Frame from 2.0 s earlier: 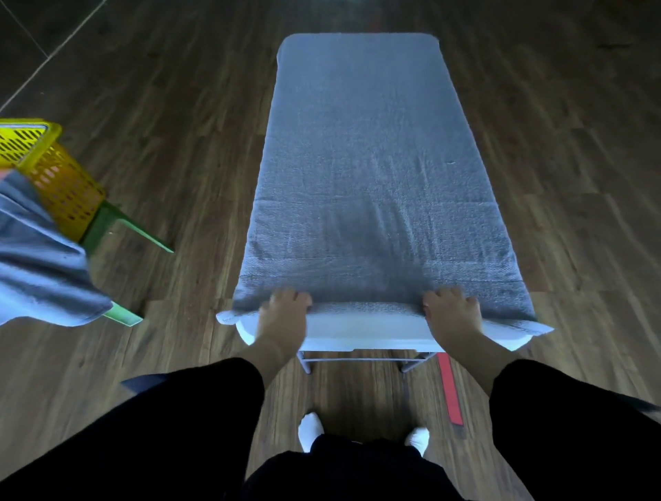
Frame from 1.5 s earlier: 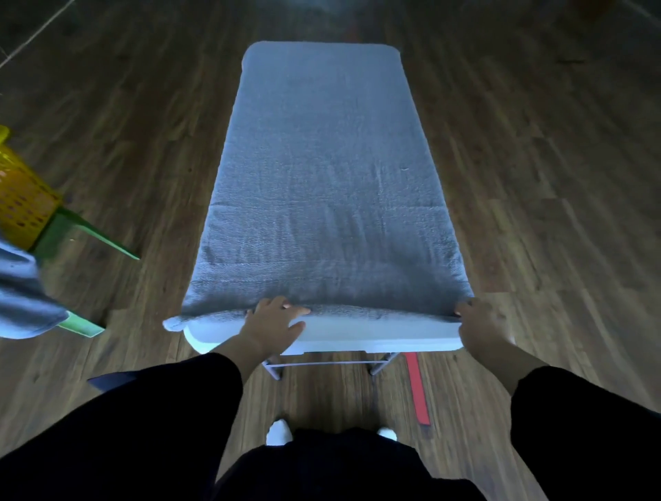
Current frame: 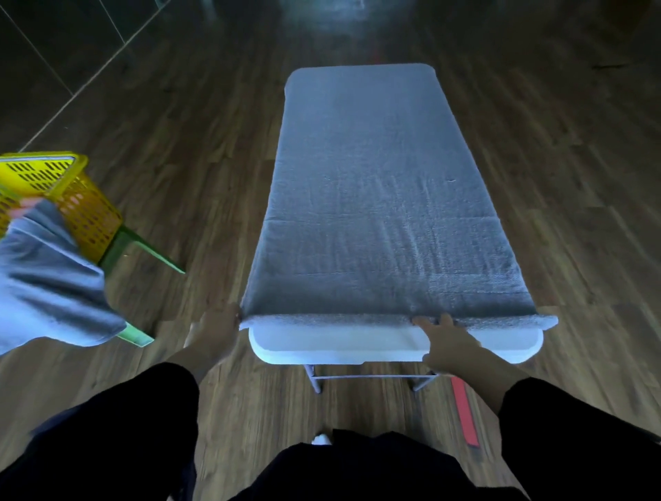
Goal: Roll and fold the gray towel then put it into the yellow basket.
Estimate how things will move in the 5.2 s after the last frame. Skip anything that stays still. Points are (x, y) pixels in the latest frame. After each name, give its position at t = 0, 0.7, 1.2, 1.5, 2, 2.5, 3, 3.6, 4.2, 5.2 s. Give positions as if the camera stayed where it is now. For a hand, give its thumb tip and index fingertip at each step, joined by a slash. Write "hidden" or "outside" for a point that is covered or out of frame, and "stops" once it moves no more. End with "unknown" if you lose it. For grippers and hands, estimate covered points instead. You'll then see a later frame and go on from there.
gray towel: (380, 201) (374, 203) (382, 199) (382, 192) (381, 192) (383, 186) (383, 187) (374, 176) (381, 164) (376, 152)
left hand: (237, 316)/(237, 321) (300, 334)/(306, 317) (282, 327)/(303, 311) (281, 307)/(297, 297) (287, 321)/(284, 308) (282, 298)/(279, 295) (287, 294)/(293, 288) (303, 279)/(303, 271) (305, 271)/(304, 261) (310, 237)/(305, 232)
right hand: (429, 356)/(414, 318) (464, 341)/(462, 317) (512, 326)/(499, 310) (504, 301)/(500, 294) (504, 327)/(505, 312) (502, 294)/(502, 291) (496, 289)/(494, 285) (480, 282)/(476, 264) (474, 275)/(475, 260) (473, 232)/(468, 228)

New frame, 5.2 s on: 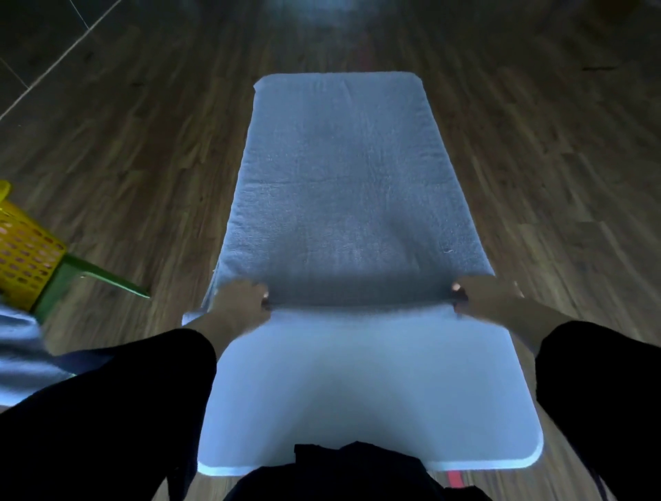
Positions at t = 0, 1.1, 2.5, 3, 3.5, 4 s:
gray towel: (348, 201) (352, 205) (353, 215) (351, 214) (353, 220) (355, 238)
left hand: (266, 307)/(263, 296) (276, 314)/(277, 298) (285, 316)/(282, 310) (289, 316)/(283, 290) (287, 291)/(287, 282) (287, 320)/(282, 316)
right hand: (462, 301)/(456, 293) (458, 302)/(458, 292) (445, 312)/(448, 303) (435, 317)/(443, 294) (459, 288)/(452, 277) (459, 330)/(459, 319)

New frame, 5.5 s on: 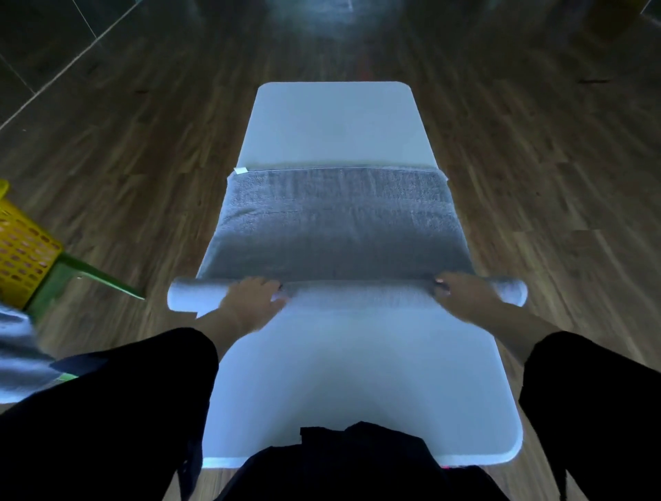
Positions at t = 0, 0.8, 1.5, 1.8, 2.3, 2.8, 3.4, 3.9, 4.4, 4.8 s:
gray towel: (341, 246) (340, 256) (344, 274) (345, 280) (346, 301) (353, 280) (352, 237) (349, 241) (348, 336) (355, 370)
left hand: (284, 297)/(276, 281) (279, 307)/(273, 281) (268, 320)/(267, 297) (267, 280)/(265, 260) (271, 313)/(262, 310) (281, 302)/(275, 262) (276, 256)/(271, 224) (263, 248)/(277, 226) (267, 299)/(287, 284) (269, 324)/(288, 284)
right hand: (436, 292)/(437, 281) (433, 309)/(433, 284) (432, 318)/(435, 302) (437, 289)/(435, 266) (442, 326)/(444, 311) (431, 302)/(430, 267) (424, 254)/(424, 223) (414, 252)/(412, 227) (406, 314)/(382, 294) (400, 321)/(393, 281)

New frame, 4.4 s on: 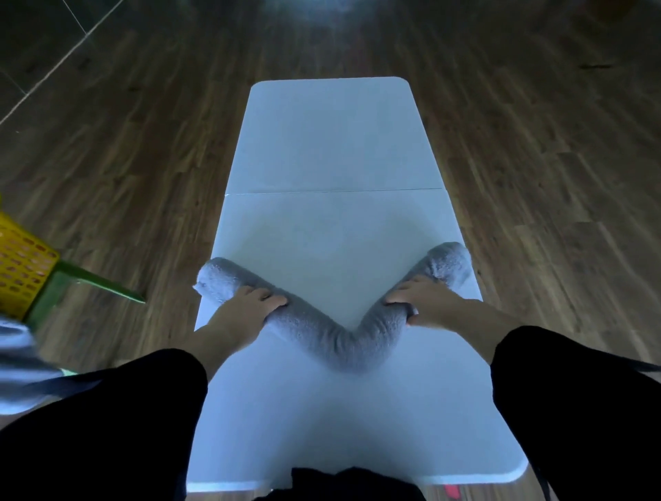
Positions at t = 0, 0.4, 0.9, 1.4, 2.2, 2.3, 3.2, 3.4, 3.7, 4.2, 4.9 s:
gray towel: (349, 348) (357, 392) (371, 389) (322, 377) (317, 374) (319, 368) (66, 432) outside outside outside outside
left hand: (266, 312)/(286, 295) (268, 339)/(286, 297) (255, 354)/(273, 315) (265, 373)/(268, 313) (265, 379)/(277, 300) (271, 380)/(275, 307) (68, 459)/(78, 401) outside outside outside outside
right hand: (408, 325)/(383, 303) (402, 333)/(394, 291) (380, 295)/(398, 256) (302, 329)/(301, 305) (324, 357)/(313, 315) (332, 354)/(326, 318) (200, 392)/(156, 346) (59, 441)/(0, 395) outside outside outside

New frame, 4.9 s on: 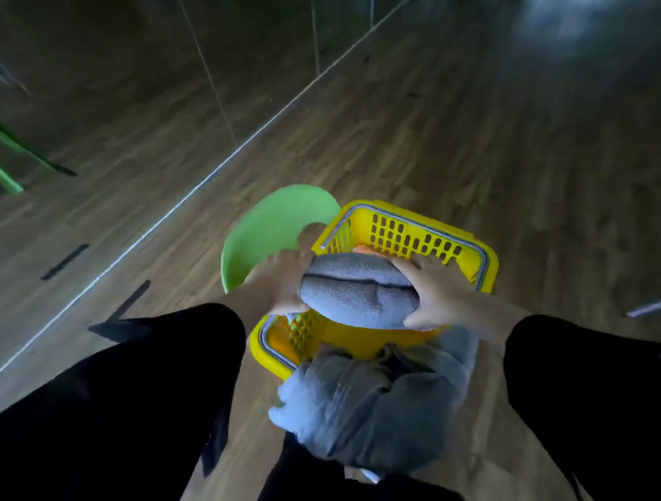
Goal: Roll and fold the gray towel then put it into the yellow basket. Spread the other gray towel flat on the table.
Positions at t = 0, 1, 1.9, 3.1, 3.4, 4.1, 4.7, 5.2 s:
gray towel: (358, 290) (388, 243) (390, 246) (403, 325) (403, 325) hidden hidden hidden
gray towel: (377, 403) (377, 403) (377, 403) (379, 411) (414, 412) outside outside outside
left hand: (305, 307)/(312, 263) (360, 271)/(378, 231) (368, 250)/(370, 233) (385, 424)/(384, 418) (477, 379)/(470, 383) unknown
right hand: (406, 322)/(390, 256) (414, 291)/(424, 248) (432, 281)/(442, 270) (445, 429)/(446, 444) (557, 399)/(545, 386) unknown

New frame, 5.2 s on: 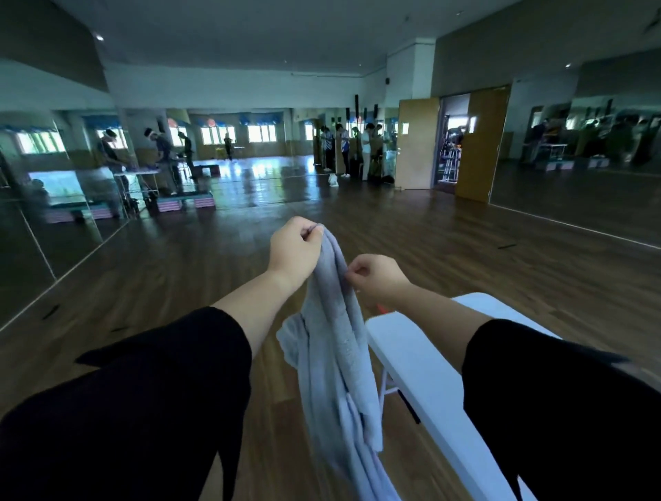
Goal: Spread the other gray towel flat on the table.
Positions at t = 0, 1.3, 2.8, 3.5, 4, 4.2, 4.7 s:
gray towel: (336, 356) (296, 230) (278, 216) (284, 214) (276, 215) (273, 210) (279, 202)
left hand: (316, 226)/(318, 231) (281, 160)/(283, 166) (279, 161)/(279, 164) (278, 175)/(279, 178) (278, 164)/(280, 166) (274, 159)/(277, 161) (266, 158)/(256, 160)
right hand: (350, 276)/(347, 280) (290, 182)/(297, 188) (279, 171)/(282, 176) (291, 154)/(291, 159) (287, 180)/(288, 179) (280, 173)/(283, 176) (293, 158)/(304, 161)

